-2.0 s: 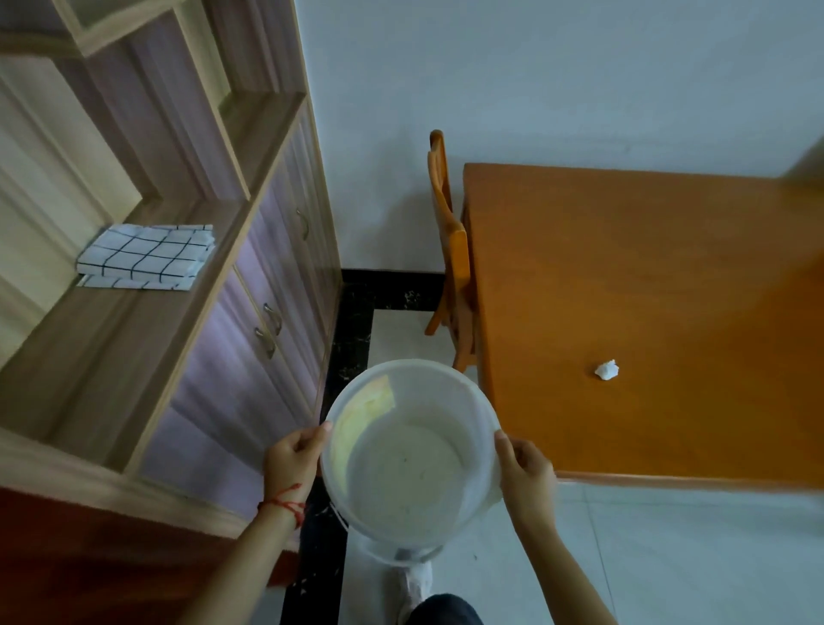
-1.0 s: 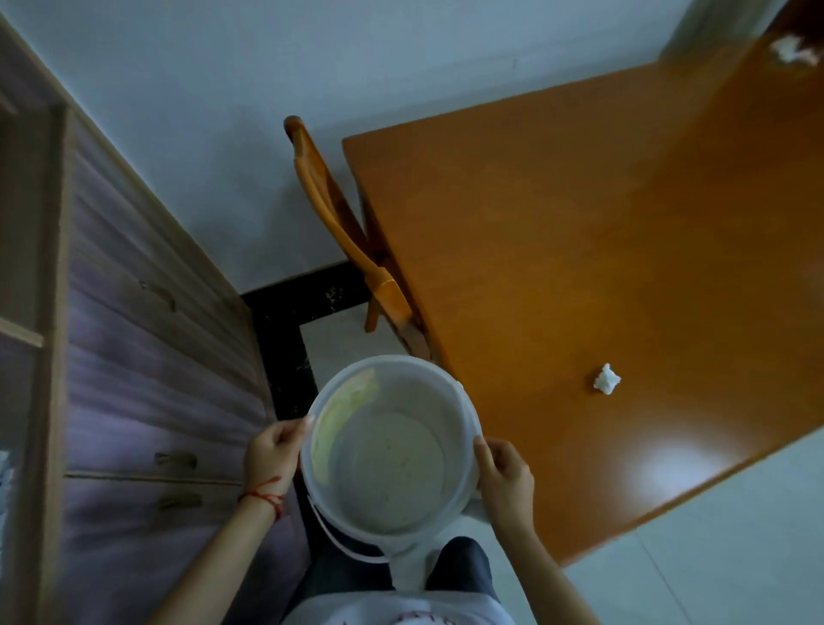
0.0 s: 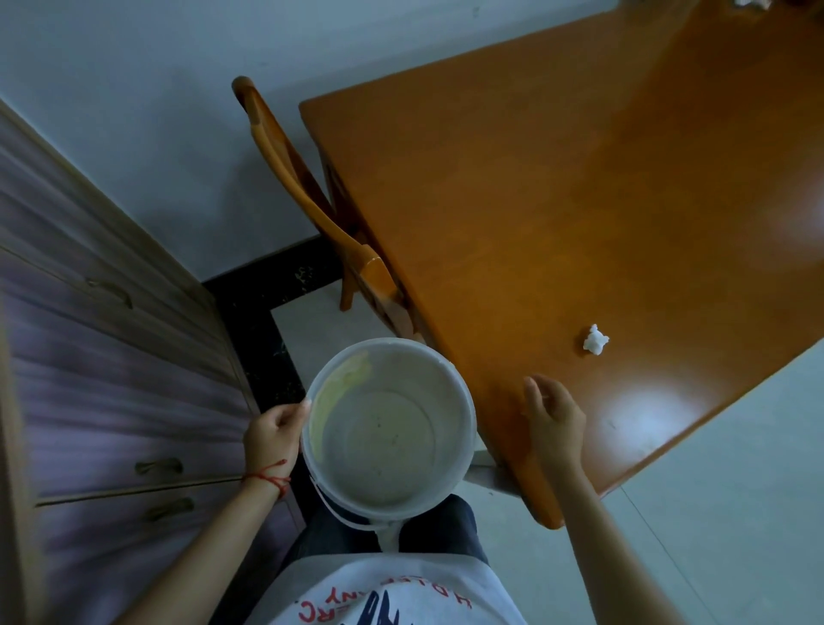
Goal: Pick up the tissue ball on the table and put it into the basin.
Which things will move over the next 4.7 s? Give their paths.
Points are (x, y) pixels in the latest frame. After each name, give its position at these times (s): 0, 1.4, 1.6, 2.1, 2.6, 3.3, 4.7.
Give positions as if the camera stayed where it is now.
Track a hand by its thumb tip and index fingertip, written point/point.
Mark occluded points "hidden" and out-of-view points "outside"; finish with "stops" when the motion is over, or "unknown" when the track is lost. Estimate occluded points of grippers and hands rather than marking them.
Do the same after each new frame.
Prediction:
translucent plastic basin: (389, 430) (387, 435) (381, 432) (371, 443) (397, 514) outside outside
small white tissue ball: (595, 340) (416, 394) (387, 431) (370, 408) (390, 472) (465, 600) outside
left hand: (307, 398)/(309, 414) (306, 415)/(310, 426) (300, 413)/(304, 424) (282, 432)/(288, 443) (298, 532)/(309, 548) outside outside
right hand: (528, 382)/(525, 375) (410, 404)/(417, 379) (410, 413)/(425, 379) (449, 410)/(448, 403) (472, 455)/(463, 448) (555, 624)/(544, 605) outside

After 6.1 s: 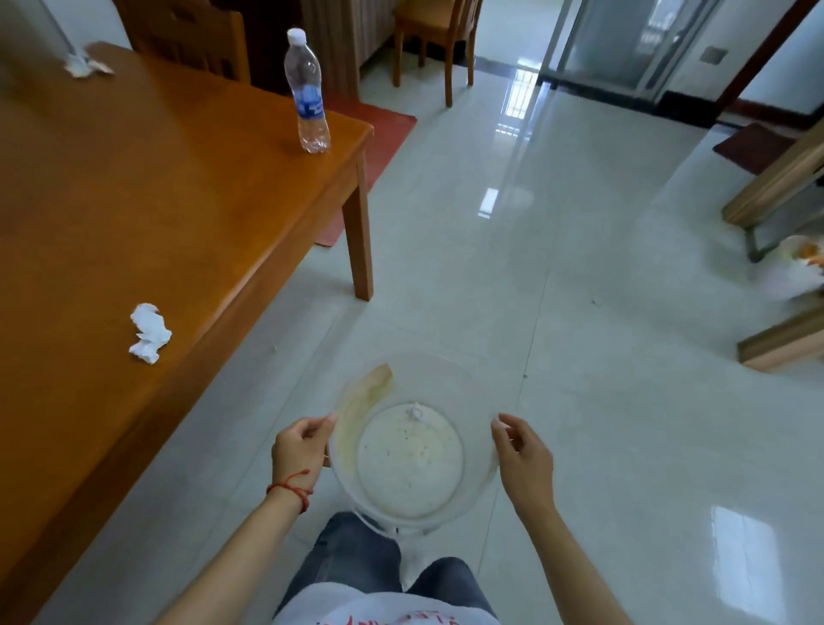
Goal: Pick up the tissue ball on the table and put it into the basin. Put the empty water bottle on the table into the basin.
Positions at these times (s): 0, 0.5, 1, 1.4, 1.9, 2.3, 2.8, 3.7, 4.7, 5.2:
translucent plastic basin: (413, 442) (363, 340) (327, 329) (308, 350) (272, 363) (258, 363) (256, 368) (255, 367) (296, 342) (343, 301)
small white tissue ball: (416, 412) (361, 316) (315, 310) (289, 336) (253, 352) (235, 353) (229, 359) (225, 358) (275, 328) (331, 281)
long crumpled white tissue: (149, 332) (149, 332) (149, 332) (149, 332) (149, 332) (149, 332) (149, 332) (149, 323) (282, 351) (326, 302)
left hand: (333, 412)/(335, 428) (288, 334)/(296, 350) (254, 361)/(263, 362) (242, 406)/(264, 409) (205, 426)/(228, 424) (195, 433)/(221, 434) (190, 440)/(213, 438) (187, 439)/(207, 437) (233, 397)/(259, 403) (271, 317)/(286, 337)
right hand: (497, 420)/(494, 415) (427, 306)/(425, 306) (370, 277)/(367, 278) (326, 283)/(323, 288) (291, 293)/(289, 298) (268, 294)/(271, 295) (152, 306)/(146, 297) (143, 318)/(138, 313) (316, 275)/(309, 272) (387, 258)/(383, 259)

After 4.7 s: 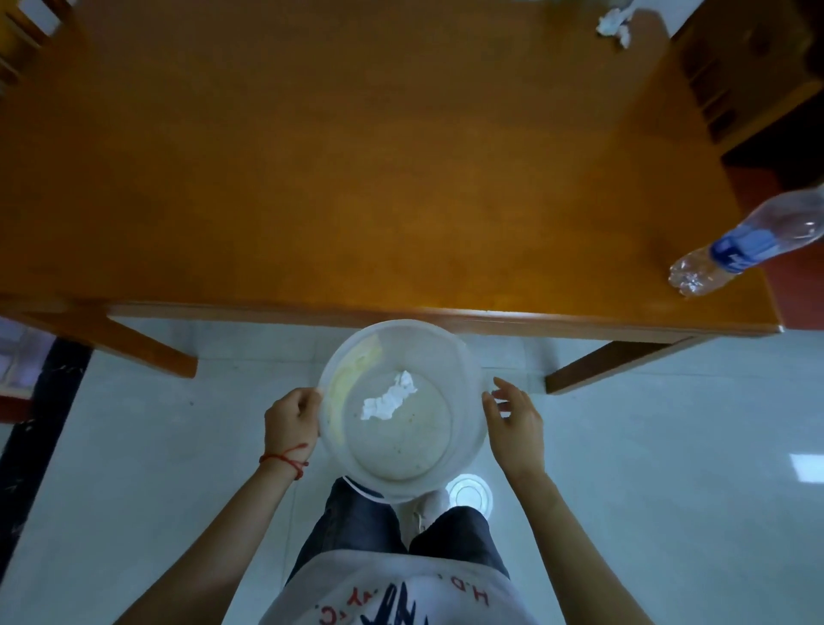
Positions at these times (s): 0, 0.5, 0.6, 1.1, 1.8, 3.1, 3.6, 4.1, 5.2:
translucent plastic basin: (402, 410) (470, 444) (478, 452) (539, 567) outside outside outside (773, 471) (742, 404)
small white tissue ball: (407, 380) (489, 415) (501, 427) (573, 561) outside outside outside (770, 444) (732, 377)
long crumpled white tissue: (385, 402) (458, 423) (469, 430) (536, 538) outside outside outside (747, 469) (717, 402)
left hand: (317, 385)/(323, 411) (411, 375)/(394, 405) (430, 374)/(414, 401) (529, 460)/(509, 470) outside outside (784, 495)/(792, 526) (690, 448)/(694, 473) (659, 389)/(676, 422)
right hand: (487, 393)/(492, 377) (562, 472)/(560, 462) (570, 497)/(569, 487) outside outside outside outside outside outside

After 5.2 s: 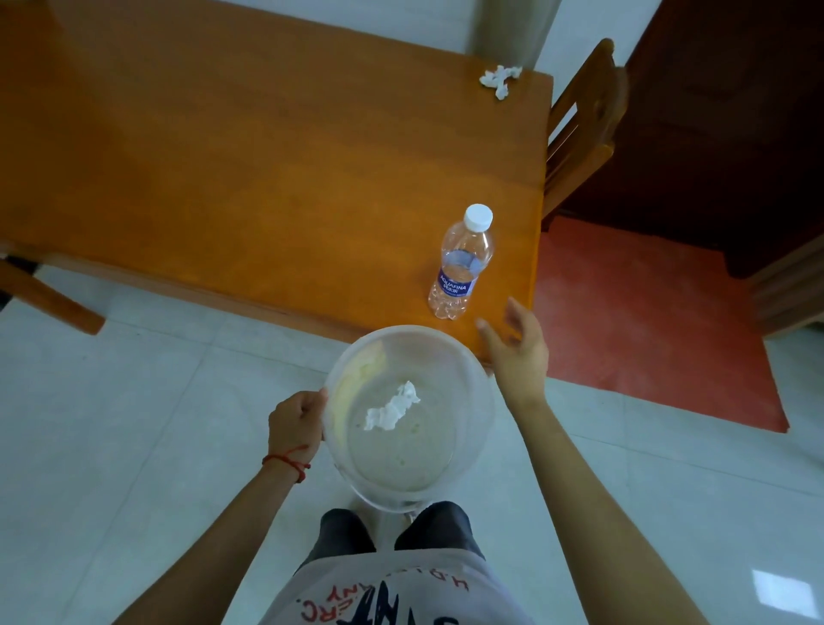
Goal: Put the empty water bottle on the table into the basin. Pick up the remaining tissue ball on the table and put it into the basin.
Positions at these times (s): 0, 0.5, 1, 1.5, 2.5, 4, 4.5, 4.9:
translucent plastic basin: (408, 417) (415, 415) (416, 418) (412, 431) (485, 522) (756, 373) (768, 262) (740, 197)
long crumpled white tissue: (389, 412) (393, 409) (383, 419) (377, 428) (457, 498) (732, 356) (746, 256) (723, 196)
empty water bottle with blue label: (460, 265) (460, 263) (422, 350) (403, 427) (475, 509) (721, 377) (734, 275) (712, 215)
left hand: (325, 385)/(328, 418) (331, 385)/(333, 417) (330, 390)/(335, 421) (330, 399)/(334, 423) (436, 448)/(417, 474) (728, 308)/(679, 331) (714, 227)/(696, 248) (689, 174)/(691, 188)
right hand: (478, 319)/(508, 297) (452, 259)/(490, 220) (421, 314)/(440, 290) (406, 383)/(430, 357) (581, 565)/(570, 555) outside outside (793, 193)/(784, 190)

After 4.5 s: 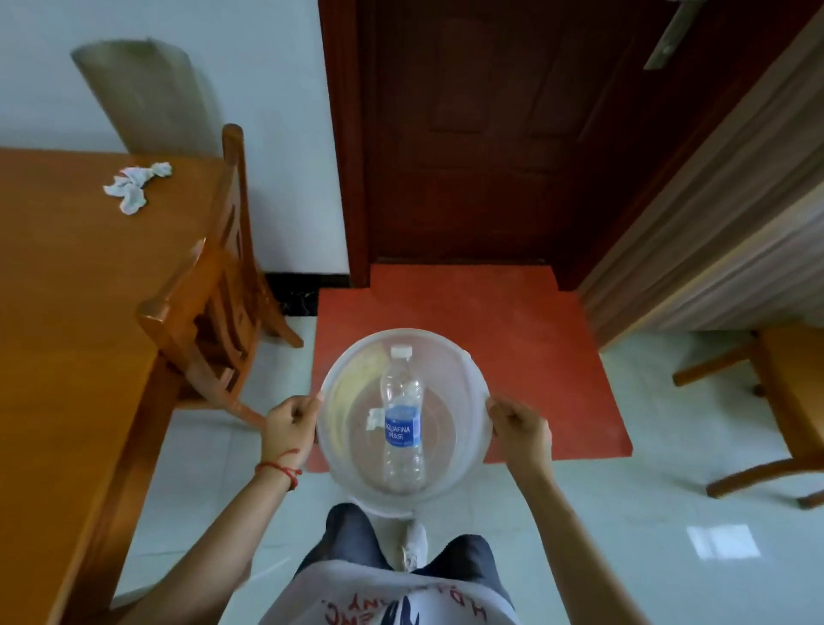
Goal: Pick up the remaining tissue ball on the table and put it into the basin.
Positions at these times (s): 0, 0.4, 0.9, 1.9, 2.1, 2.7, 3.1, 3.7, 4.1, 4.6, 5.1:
translucent plastic basin: (404, 421) (393, 313) (362, 212) (318, 170) (313, 174) (310, 172) (308, 177) stops
long crumpled white tissue: (376, 419) (370, 318) (341, 217) (311, 185) (307, 190) (307, 187) (308, 193) stops
empty water bottle with blue label: (402, 420) (392, 314) (359, 211) (316, 173) (311, 177) (308, 175) (307, 180) stops
crumpled white tissue: (152, 171) (152, 171) (152, 171) (152, 171) (152, 171) (152, 171) (152, 171) (152, 171) (148, 170) (184, 85) (283, 130)
left hand: (325, 390)/(315, 419) (322, 298)/(324, 318) (300, 215)/(309, 223) (282, 192)/(295, 201) (279, 196)/(291, 205) (283, 194)/(293, 204) (289, 208)/(307, 215) (294, 212)/(301, 218) stops
right hand: (491, 404)/(479, 402) (460, 290)/(451, 287) (410, 183)/(406, 182) (323, 136)/(319, 140) (316, 139)/(313, 143) (306, 139)/(303, 145) (290, 138)/(288, 145) (165, 140)/(148, 141) (163, 170)/(145, 171) (203, 93)/(188, 87) (304, 123)/(280, 130)

